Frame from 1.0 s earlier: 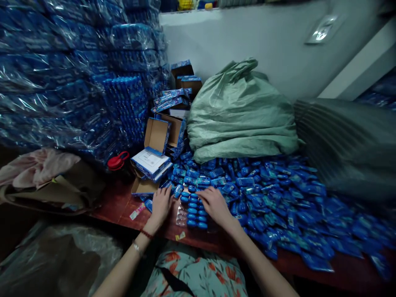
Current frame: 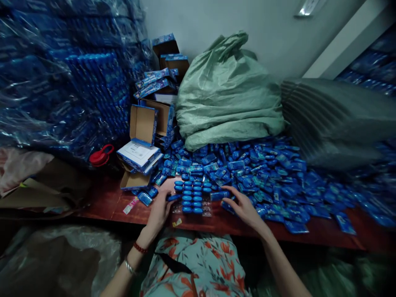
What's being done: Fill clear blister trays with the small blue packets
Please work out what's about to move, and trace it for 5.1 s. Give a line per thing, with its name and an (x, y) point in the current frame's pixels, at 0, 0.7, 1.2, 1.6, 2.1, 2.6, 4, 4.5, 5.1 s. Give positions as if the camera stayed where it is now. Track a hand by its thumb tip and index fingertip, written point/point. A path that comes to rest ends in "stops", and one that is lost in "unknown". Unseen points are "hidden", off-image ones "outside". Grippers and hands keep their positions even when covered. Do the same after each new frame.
small blue packet: (219, 196) (208, 190) (207, 189) (207, 189) (207, 189) (207, 189) hidden hidden hidden
small blue packet: hidden hidden (144, 197) (146, 198) (171, 201) (177, 197) (166, 208) (175, 200) (176, 201)
left hand: (172, 199)/(172, 191) (175, 198)/(185, 192) (150, 194)/(145, 186) (154, 196)/(144, 193) (171, 203)/(171, 199) (172, 203)/(180, 194) (160, 215)/(161, 206) (169, 208)/(179, 204) (168, 208)/(179, 206)
right hand: (223, 197)/(220, 189) (209, 199)/(203, 197) (224, 184)/(223, 178) (218, 175)/(216, 168) (225, 201)/(221, 199) (217, 204)/(207, 198) (196, 177)/(197, 169) (203, 164)/(205, 164) (215, 216)/(208, 209)

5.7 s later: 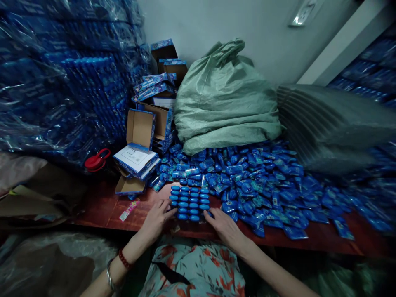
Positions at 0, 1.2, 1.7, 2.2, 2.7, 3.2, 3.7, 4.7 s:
small blue packet: hidden (160, 186) (160, 219) (164, 225) (171, 217) (172, 214) (172, 213) hidden
small blue packet: hidden (226, 208) (226, 211) (219, 219) (217, 220) (217, 226) (217, 224) (205, 215)
left hand: (172, 212)/(179, 209) (162, 188)/(156, 174) (161, 222)/(155, 215) (164, 227)/(161, 222) (167, 225)/(173, 217) (165, 222)/(173, 218) (169, 221)/(176, 213) (181, 219)/(184, 203)
right hand: (213, 217)/(203, 213) (235, 208)/(226, 201) (230, 208)/(226, 203) (223, 216)/(225, 209) (222, 220)/(224, 216) (222, 225)/(223, 219) (220, 225)/(219, 220) (209, 227)/(199, 217)

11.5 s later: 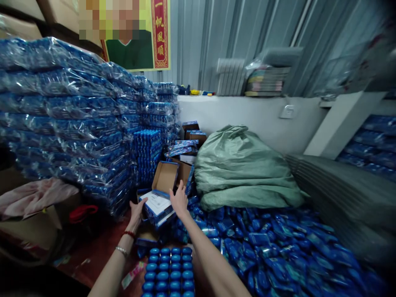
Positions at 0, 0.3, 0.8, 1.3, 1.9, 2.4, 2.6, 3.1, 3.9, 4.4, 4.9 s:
stack of blue boxes with white sheet: (158, 206) (160, 207) (166, 202) (186, 171) (206, 140) stops
open blue cardboard box: (166, 177) (163, 178) (165, 164) (182, 170) (182, 170) (182, 170) (182, 170) (182, 170) (147, 189) (197, 127) (197, 125)
shallow blue cardboard box: (147, 234) (147, 234) (147, 234) (147, 234) (154, 224) (177, 126) (190, 119) hidden hidden hidden hidden
right hand: (172, 189)/(180, 180) (172, 192)/(174, 181) (183, 175)/(182, 166) (224, 119)/(222, 121) (190, 210)/(186, 213) (218, 224)/(213, 224) (220, 229)/(216, 228) (197, 244)/(190, 246) (158, 196)/(159, 191) (200, 130)/(203, 125) (166, 241)/(157, 228)

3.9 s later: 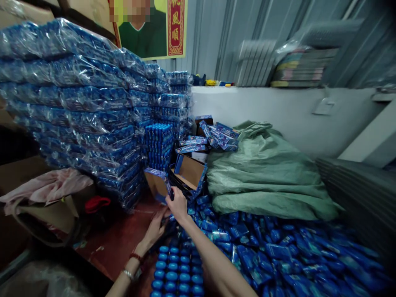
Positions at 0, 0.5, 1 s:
open blue cardboard box: (158, 186) (213, 123) (213, 120)
left hand: (168, 217)/(168, 205) (172, 204)/(165, 193) (156, 248)/(161, 218)
right hand: (169, 194)/(170, 188) (218, 126)/(222, 121) (176, 239)/(167, 225)

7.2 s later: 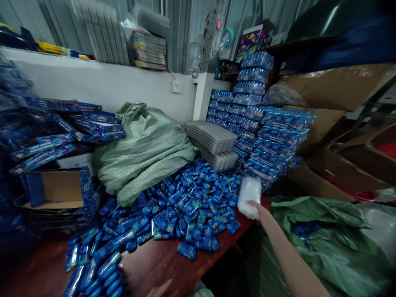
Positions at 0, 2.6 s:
bundle of clear plastic bags: (249, 197) (9, 292)
right hand: (246, 196)/(244, 198) (126, 288)/(128, 286)

